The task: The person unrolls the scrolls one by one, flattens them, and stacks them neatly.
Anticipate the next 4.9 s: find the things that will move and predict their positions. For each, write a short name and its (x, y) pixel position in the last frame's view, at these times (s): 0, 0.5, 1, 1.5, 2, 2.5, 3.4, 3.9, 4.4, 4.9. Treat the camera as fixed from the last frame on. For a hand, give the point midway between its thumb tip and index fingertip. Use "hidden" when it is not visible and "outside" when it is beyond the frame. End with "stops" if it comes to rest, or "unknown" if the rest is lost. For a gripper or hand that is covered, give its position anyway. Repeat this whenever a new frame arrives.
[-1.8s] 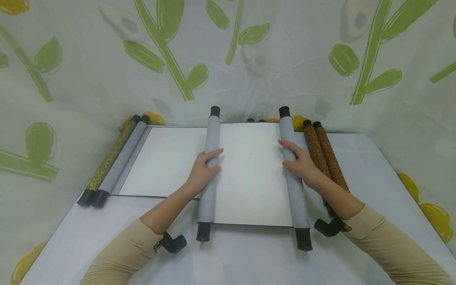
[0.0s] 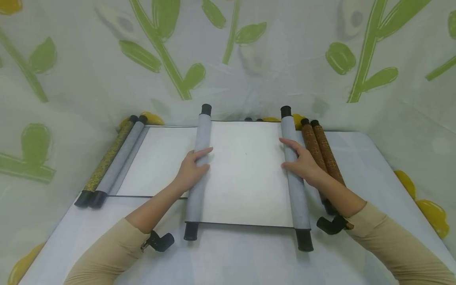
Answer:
left hand: (208, 157) (208, 158) (203, 156) (201, 155) (201, 156) (196, 155) (191, 155) (193, 157) (185, 154) (186, 157)
right hand: (282, 152) (281, 152) (285, 150) (285, 151) (286, 151) (289, 150) (292, 151) (289, 152) (295, 150) (290, 151)

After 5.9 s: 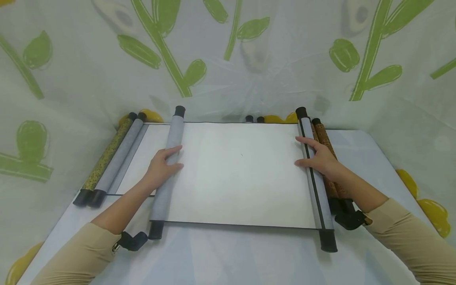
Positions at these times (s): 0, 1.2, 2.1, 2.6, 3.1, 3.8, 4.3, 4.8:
gray scroll with black end caps: (242, 173) (235, 172) (233, 169) (232, 168) (231, 167) (226, 162) (212, 157) (206, 152)
left hand: (178, 155) (170, 153) (164, 149) (159, 147) (156, 147) (145, 141) (135, 136) (133, 132)
right hand: (295, 149) (297, 148) (302, 147) (307, 145) (306, 144) (302, 140) (286, 136) (277, 134)

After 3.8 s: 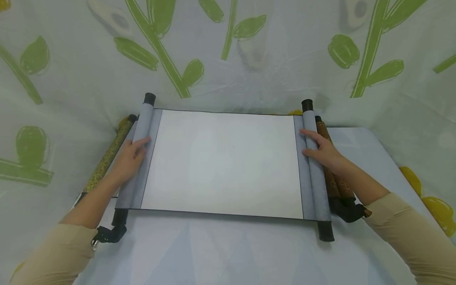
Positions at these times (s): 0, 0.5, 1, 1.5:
gray scroll with black end caps: (225, 163) (211, 158) (205, 152) (201, 159)
left hand: (143, 143) (134, 139) (132, 134) (134, 143)
right hand: (301, 139) (285, 135) (276, 133) (271, 137)

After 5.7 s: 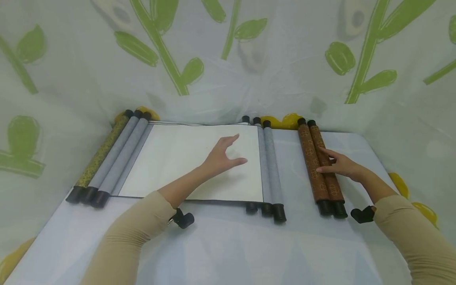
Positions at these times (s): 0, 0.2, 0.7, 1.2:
left hand: (242, 147) (253, 150) (274, 156) (301, 158)

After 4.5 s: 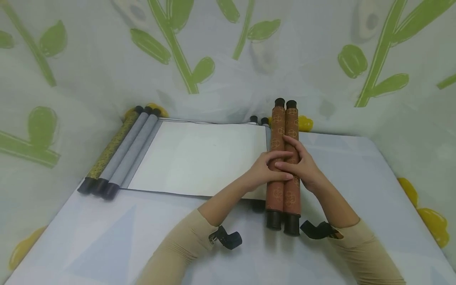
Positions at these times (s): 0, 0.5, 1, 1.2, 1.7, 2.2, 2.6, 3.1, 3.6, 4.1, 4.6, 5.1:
red-brown patterned scroll: (284, 165) (270, 165) (265, 166) (265, 166) (264, 167) (262, 166) (261, 167) (260, 166) stops
left hand: (291, 163) (275, 161) (263, 159) (265, 157) (256, 160) (256, 160) (248, 158) (247, 158) (241, 156) (242, 155) (233, 154) (230, 154)
right hand: (279, 148) (268, 148) (271, 149) (268, 149) (271, 152) (268, 153) (275, 153) (272, 153) (278, 151) (277, 151) (284, 149) (283, 149)

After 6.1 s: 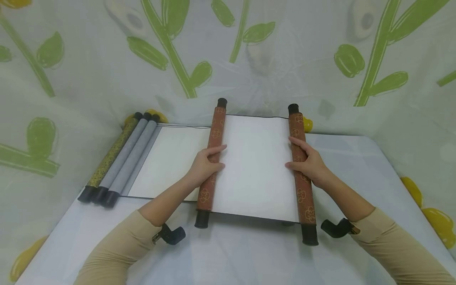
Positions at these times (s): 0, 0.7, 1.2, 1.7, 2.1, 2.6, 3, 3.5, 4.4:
left hand: (223, 156) (218, 155) (217, 156) (209, 155) (212, 155) (204, 155) (207, 156) (203, 155) (201, 157)
right hand: (288, 150) (296, 152) (293, 153) (298, 151) (294, 151) (301, 149) (297, 152) (302, 150) (304, 151)

